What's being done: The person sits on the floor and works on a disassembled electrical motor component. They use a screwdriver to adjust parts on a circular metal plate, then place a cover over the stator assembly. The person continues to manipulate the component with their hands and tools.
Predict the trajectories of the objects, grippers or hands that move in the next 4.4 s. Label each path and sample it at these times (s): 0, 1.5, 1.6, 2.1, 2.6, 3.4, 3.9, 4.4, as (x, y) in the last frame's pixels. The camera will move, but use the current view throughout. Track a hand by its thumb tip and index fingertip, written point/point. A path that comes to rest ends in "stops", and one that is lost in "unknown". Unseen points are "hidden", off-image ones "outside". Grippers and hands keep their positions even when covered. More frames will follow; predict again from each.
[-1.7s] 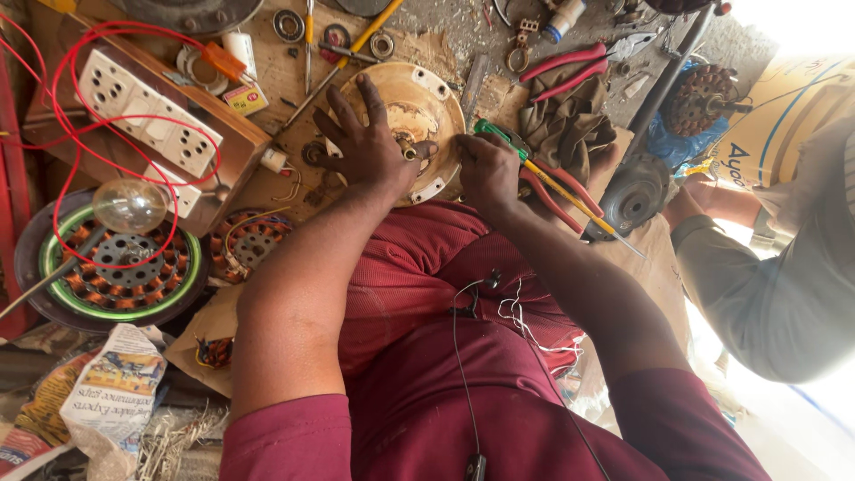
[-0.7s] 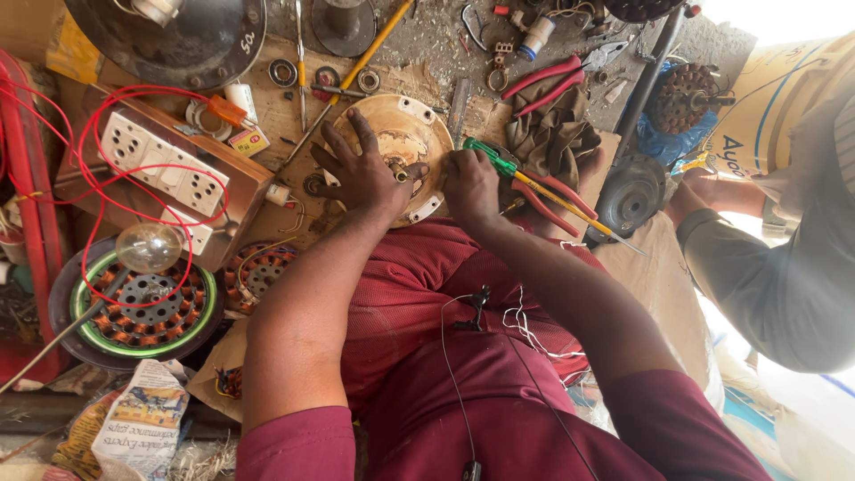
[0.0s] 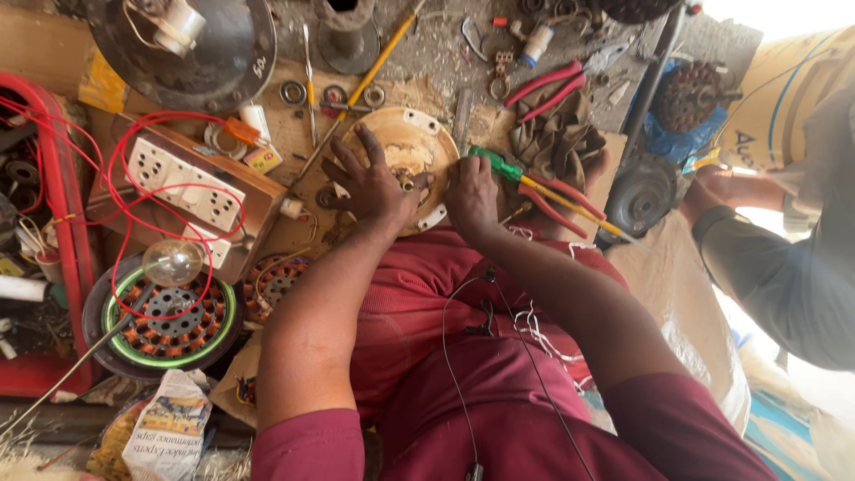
cream round motor housing with shaft: (398, 171) (400, 173) (403, 176) (379, 160) (350, 119) (344, 136) stops
long yellow screwdriver with green handle: (550, 195) (787, 167) (784, 172) (645, 219) (507, 235) (490, 235) (489, 247) (478, 256)
left hand: (430, 182)/(358, 125) (395, 182)/(344, 181) (401, 179)/(350, 171) (377, 156)/(325, 137) (352, 138)/(306, 70) (320, 127)/(292, 97) (325, 132)/(286, 92) (329, 133)/(286, 95)
right hand: (448, 166)/(460, 165) (764, 177)/(775, 166) (793, 201)/(806, 190) (740, 288)/(748, 275) (559, 285)/(559, 261) (545, 286)/(544, 264) (533, 296)/(532, 274) (515, 315)/(514, 293)

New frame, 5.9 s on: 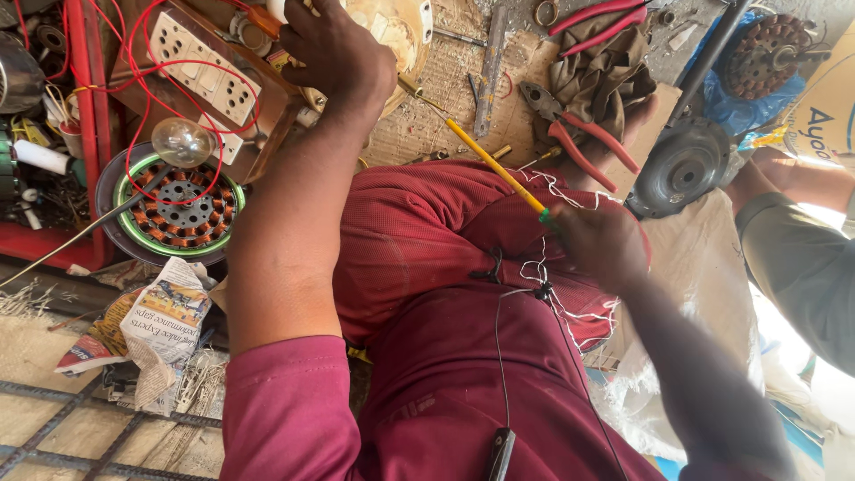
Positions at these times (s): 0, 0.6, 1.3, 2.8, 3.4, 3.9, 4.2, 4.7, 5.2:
right hand: (556, 211)/(551, 224) (546, 218)/(557, 211) (540, 223)/(542, 229) (539, 227)/(558, 214) (547, 209)/(541, 223) (546, 213)/(533, 241) (549, 220)/(559, 208) (550, 219)/(547, 234) (534, 219)/(532, 227)

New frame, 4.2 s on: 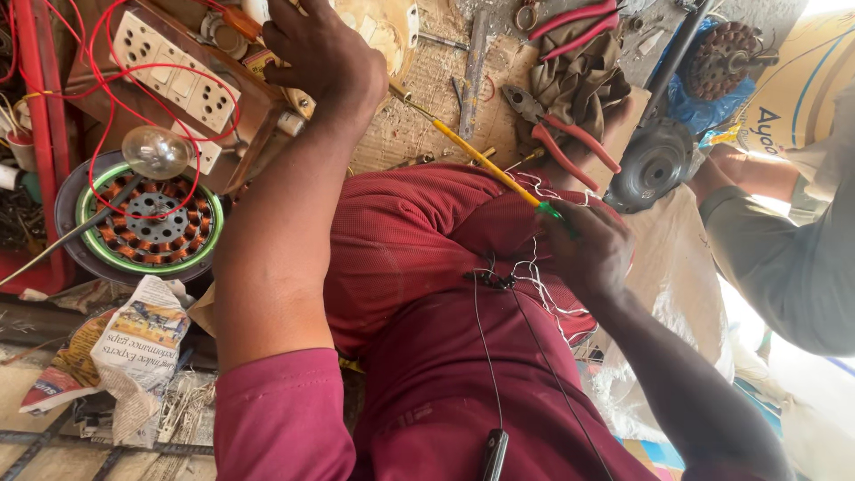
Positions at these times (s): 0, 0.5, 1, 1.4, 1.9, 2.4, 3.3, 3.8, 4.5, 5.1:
cream round motor housing with shaft: (357, 48) (358, 46) (356, 41) (358, 54) (359, 50) (365, 50) (357, 55) (344, 39) (357, 34) (338, 43)
long yellow screwdriver with green handle: (500, 174) (498, 180) (488, 189) (484, 189) (487, 182) (496, 179) (481, 193) (486, 176) (484, 177) (487, 168)
left hand: (345, 49)/outside (348, 48)/outside (347, 49)/outside (345, 47)/outside (346, 47)/outside (352, 49)/(294, 1) (345, 55)/(300, 16) (335, 42)/outside (364, 24)/outside (360, 40)/outside
right hand: (541, 217)/(550, 205) (542, 216)/(539, 231) (526, 217)/(523, 224) (522, 252)/(514, 212) (532, 241)/(526, 215) (543, 239)/(536, 215) (521, 245)/(519, 213) (526, 236)/(532, 202) (537, 274)/(539, 251) (539, 223)/(547, 192)

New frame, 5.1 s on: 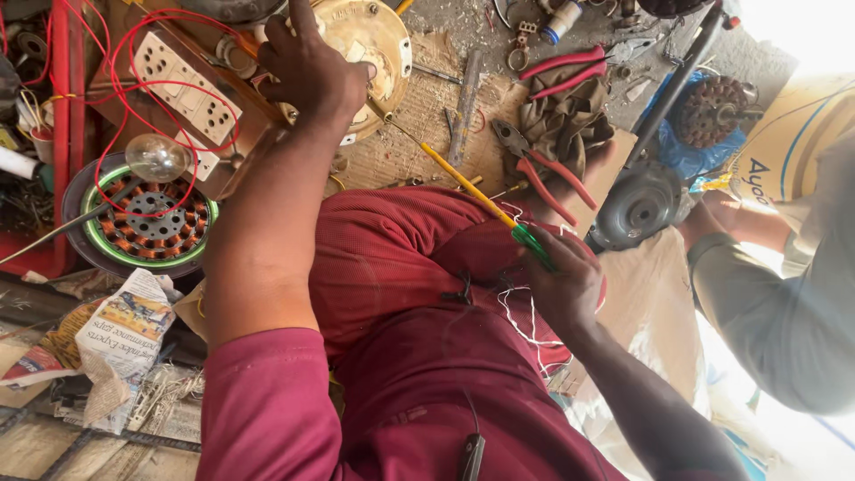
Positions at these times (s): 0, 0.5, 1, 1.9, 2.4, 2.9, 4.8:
cream round motor housing with shaft: (347, 71) (353, 71) (368, 67) (369, 82) (364, 79) (360, 76) hidden
long yellow screwdriver with green handle: (477, 195) (466, 213) (480, 203) (476, 222) (469, 216) (477, 187) (469, 232)
left hand: (367, 69)/outside (371, 71)/(304, 10) (371, 69)/(305, 28) (385, 82)/(327, 28) unknown
right hand: (524, 251)/(533, 222) (509, 305)/(515, 286) (539, 324)/(526, 301) (515, 301)/(524, 286) (503, 313)/(508, 297) (532, 279)/(522, 265) (508, 310)/(499, 288)

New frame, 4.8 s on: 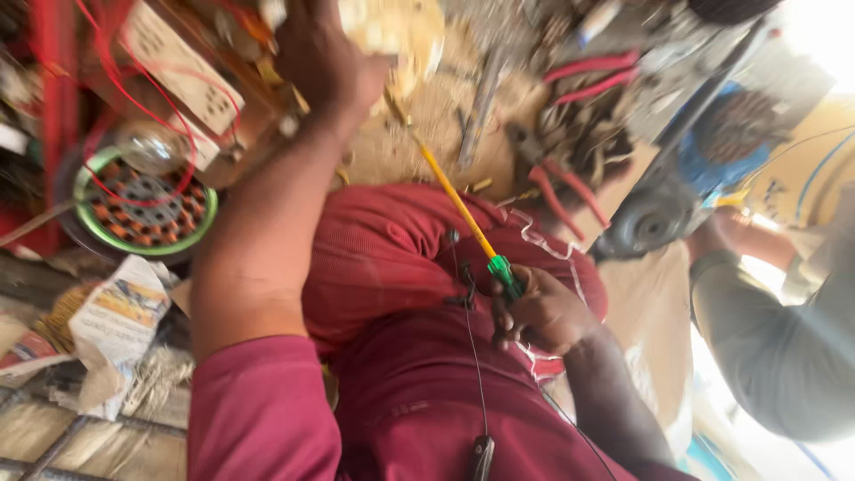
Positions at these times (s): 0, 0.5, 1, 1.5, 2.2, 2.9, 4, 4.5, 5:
cream round motor housing with shaft: hidden (454, 89) (441, 112) (393, 85) (393, 84) (389, 80) (382, 76) (382, 73) (377, 87)
long yellow screwdriver with green handle: (470, 223) (693, 255) (601, 239) (511, 236) (509, 233) (500, 248) (506, 231) (488, 240) (512, 250)
right hand: (501, 312)/(494, 288) (612, 349)/(623, 337) (589, 328)/(595, 306) (542, 297)/(546, 273) (541, 293)/(544, 270) (540, 292)/(528, 269) (549, 318)/(553, 300) (521, 337)/(526, 319) (564, 343)/(562, 321)

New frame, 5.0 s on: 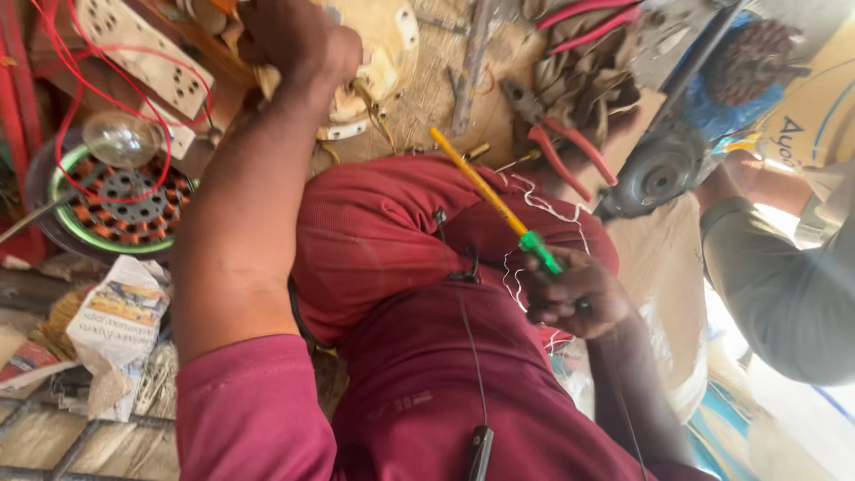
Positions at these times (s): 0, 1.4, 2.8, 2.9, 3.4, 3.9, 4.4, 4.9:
cream round motor housing with shaft: (341, 60) (347, 53) (337, 30) (337, 27) (353, 47) (354, 57) stops
long yellow screwdriver with green handle: (494, 200) (476, 200) (775, 267) (796, 268) (582, 197) (503, 194) stops
left hand: (324, 31)/outside (339, 30)/outside (368, 24)/outside (364, 25)/outside (335, 18)/outside (345, 32)/outside stops
right hand: (560, 288)/(556, 266) (523, 264)/(520, 234) (734, 286)/(725, 282) (760, 283)/(751, 280) (600, 269)/(607, 244) (542, 262)/(546, 231) stops

